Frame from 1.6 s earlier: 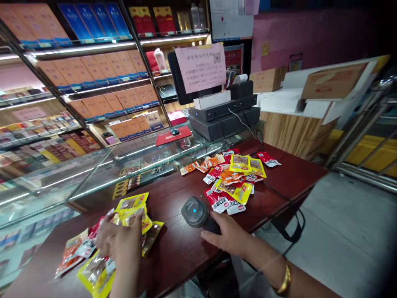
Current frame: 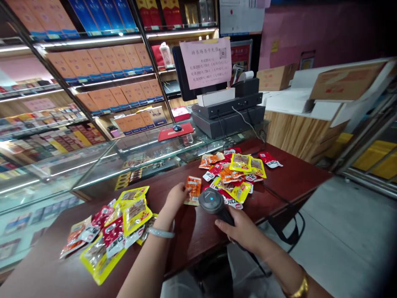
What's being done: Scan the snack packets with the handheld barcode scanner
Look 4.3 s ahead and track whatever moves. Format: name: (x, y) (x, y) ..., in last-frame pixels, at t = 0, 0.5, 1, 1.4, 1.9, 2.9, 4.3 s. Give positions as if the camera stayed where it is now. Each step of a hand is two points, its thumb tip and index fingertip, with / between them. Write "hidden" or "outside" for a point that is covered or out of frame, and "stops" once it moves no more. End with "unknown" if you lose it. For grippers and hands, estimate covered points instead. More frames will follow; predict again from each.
handheld barcode scanner: (213, 204) (188, 223) (206, 220) (228, 214) (219, 210) (201, 219) (222, 209)
orange snack packet: (193, 190) (155, 208) (145, 214) (132, 221) stops
red and white snack packet: (214, 199) (214, 199) (214, 199) (213, 193) (189, 197) hidden (179, 197)
yellow snack packet: (233, 189) (233, 189) (233, 189) (233, 189) (233, 189) (233, 189) (197, 202)
left hand: (189, 189)/(187, 192) (160, 203)/(158, 213) (159, 196)/(148, 191) (209, 195)/(205, 195) (191, 199)/(183, 198) unknown
right hand: (215, 222)/(215, 216) (192, 246)/(193, 239) (210, 244)/(209, 232) (233, 234)/(230, 224) (223, 233)/(220, 225) (206, 243)/(205, 232) (224, 230)/(222, 224)

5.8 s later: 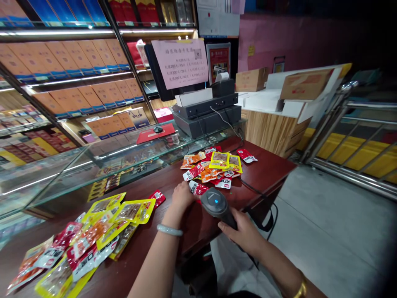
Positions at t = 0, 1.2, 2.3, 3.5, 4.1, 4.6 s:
handheld barcode scanner: (216, 204) (202, 217) (217, 207) (191, 211) (209, 201) (194, 192)
red and white snack packet: (198, 189) (132, 211) (128, 216) hidden hidden hidden
red and white snack packet: (208, 201) (208, 201) (182, 195) (134, 210) (130, 217) (130, 217)
red and white snack packet: (192, 173) (192, 173) (192, 173) (192, 173) (192, 174) (176, 185)
left hand: (196, 195)/(188, 187) (142, 205)/(125, 200) (182, 195)/(179, 196) (132, 196)/(114, 195) (192, 180)/(185, 174) (177, 192)/(175, 193)
right hand: (218, 223)/(216, 213) (205, 237)/(203, 226) (218, 227)/(217, 222) (193, 231)/(193, 225) (211, 219)/(210, 213) (194, 208)/(195, 204)

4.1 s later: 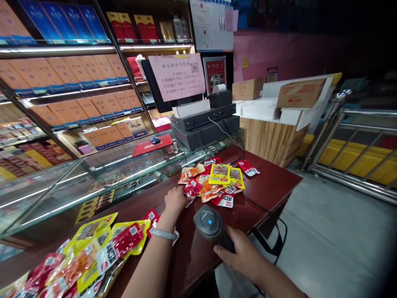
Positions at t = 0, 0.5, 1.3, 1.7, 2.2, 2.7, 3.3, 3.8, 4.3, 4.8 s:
handheld barcode scanner: (210, 224) (193, 215) (185, 194) (205, 184) (201, 194) (163, 235) (183, 218) (197, 203) (176, 212) (173, 227)
red and white snack packet: (192, 190) (173, 207) (144, 215) (144, 215) hidden hidden hidden hidden hidden hidden
orange snack packet: (189, 174) (189, 174) (189, 174) (196, 170) (179, 186) (146, 221) (131, 230) (121, 237) stops
orange snack packet: hidden hidden hidden hidden (180, 184) (180, 184) (180, 184) (184, 181) (166, 203) hidden
left hand: (192, 196)/(184, 190) (175, 213)/(173, 214) unknown
right hand: (214, 249)/(212, 239) (194, 237)/(195, 230) (186, 209)/(188, 207) (202, 196)/(205, 197) (199, 210)/(200, 207) (163, 262)/(167, 253) (185, 240)/(188, 237) (198, 220)/(196, 208) (177, 231)/(179, 227) (174, 250)/(177, 242)

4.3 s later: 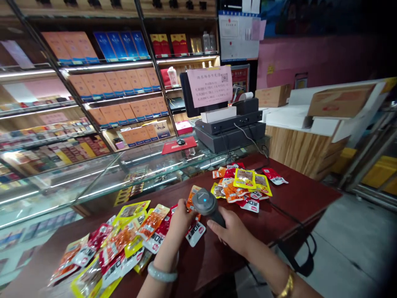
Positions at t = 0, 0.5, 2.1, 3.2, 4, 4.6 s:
handheld barcode scanner: (207, 204) (203, 218) (240, 199) (230, 208) (250, 207) (243, 209)
orange snack packet: (194, 197) hidden (162, 193) stops
yellow snack packet: (244, 178) (244, 178) (208, 192) (167, 203) (173, 193) (173, 193)
yellow snack packet: (218, 190) (218, 190) (218, 190) (218, 190) (216, 182) (208, 183)
right hand: (208, 221)/(209, 219) (205, 238)/(206, 232) (240, 217)/(237, 211) (230, 226)/(231, 221) (252, 223)/(248, 215) (244, 227)/(242, 218)

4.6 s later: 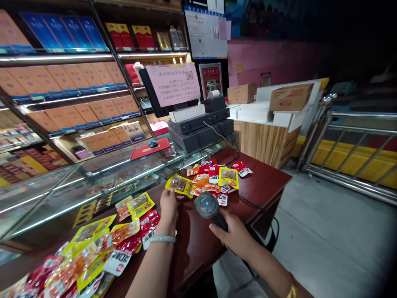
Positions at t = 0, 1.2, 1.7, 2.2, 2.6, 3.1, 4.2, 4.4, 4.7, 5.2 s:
handheld barcode scanner: (209, 208) (180, 220) (211, 208) (210, 208) (182, 215) (180, 221) (214, 211) (207, 213) (184, 224) (190, 223)
yellow snack packet: (180, 185) (118, 232) (119, 226) stops
orange snack packet: (199, 187) (199, 187) (201, 184) (188, 193) (166, 207) (123, 222) (156, 200) stops
red and white snack packet: hidden hidden hidden hidden (193, 209) (193, 209) (188, 202) (179, 206) (164, 215) (137, 221)
left hand: (175, 188)/(175, 189) (97, 237)/(87, 243) (195, 190)/(191, 189) (193, 200)/(186, 199) (173, 217)/(167, 215) (133, 227)/(124, 230) (190, 210)/(182, 204) (184, 212)/(175, 209) (173, 224)/(163, 222) (134, 214)/(121, 217)
right hand: (209, 226)/(209, 217) (180, 241)/(185, 236) (211, 226)/(210, 218) (211, 227)/(209, 217) (181, 236)/(184, 232) (181, 242)/(184, 235) (215, 229)/(213, 220) (208, 232)/(207, 223) (186, 246)/(188, 239) (193, 245)/(192, 234)

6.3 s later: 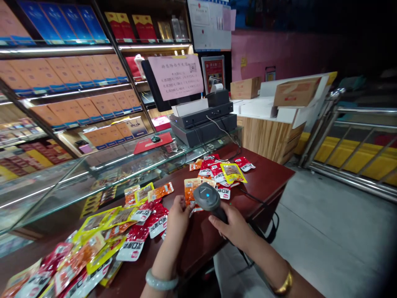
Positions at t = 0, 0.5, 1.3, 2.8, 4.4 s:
handheld barcode scanner: (208, 199) (186, 215) (217, 202) (196, 206) (193, 211)
orange snack packet: (193, 191) (156, 207) (139, 213) hidden hidden
orange snack packet: (204, 176) (204, 176) (207, 187) (137, 211) (137, 215)
yellow snack packet: (233, 173) (233, 173) (233, 173) (233, 173) (167, 210)
left hand: (194, 203)/(188, 201) (158, 216)/(151, 217) (202, 199)/(199, 196) (144, 207)/(130, 205) (168, 217)/(154, 227)
right hand: (208, 217)/(207, 210) (188, 236)/(190, 228) (218, 218)/(216, 210) (196, 226)/(196, 217) (193, 233)/(194, 226)

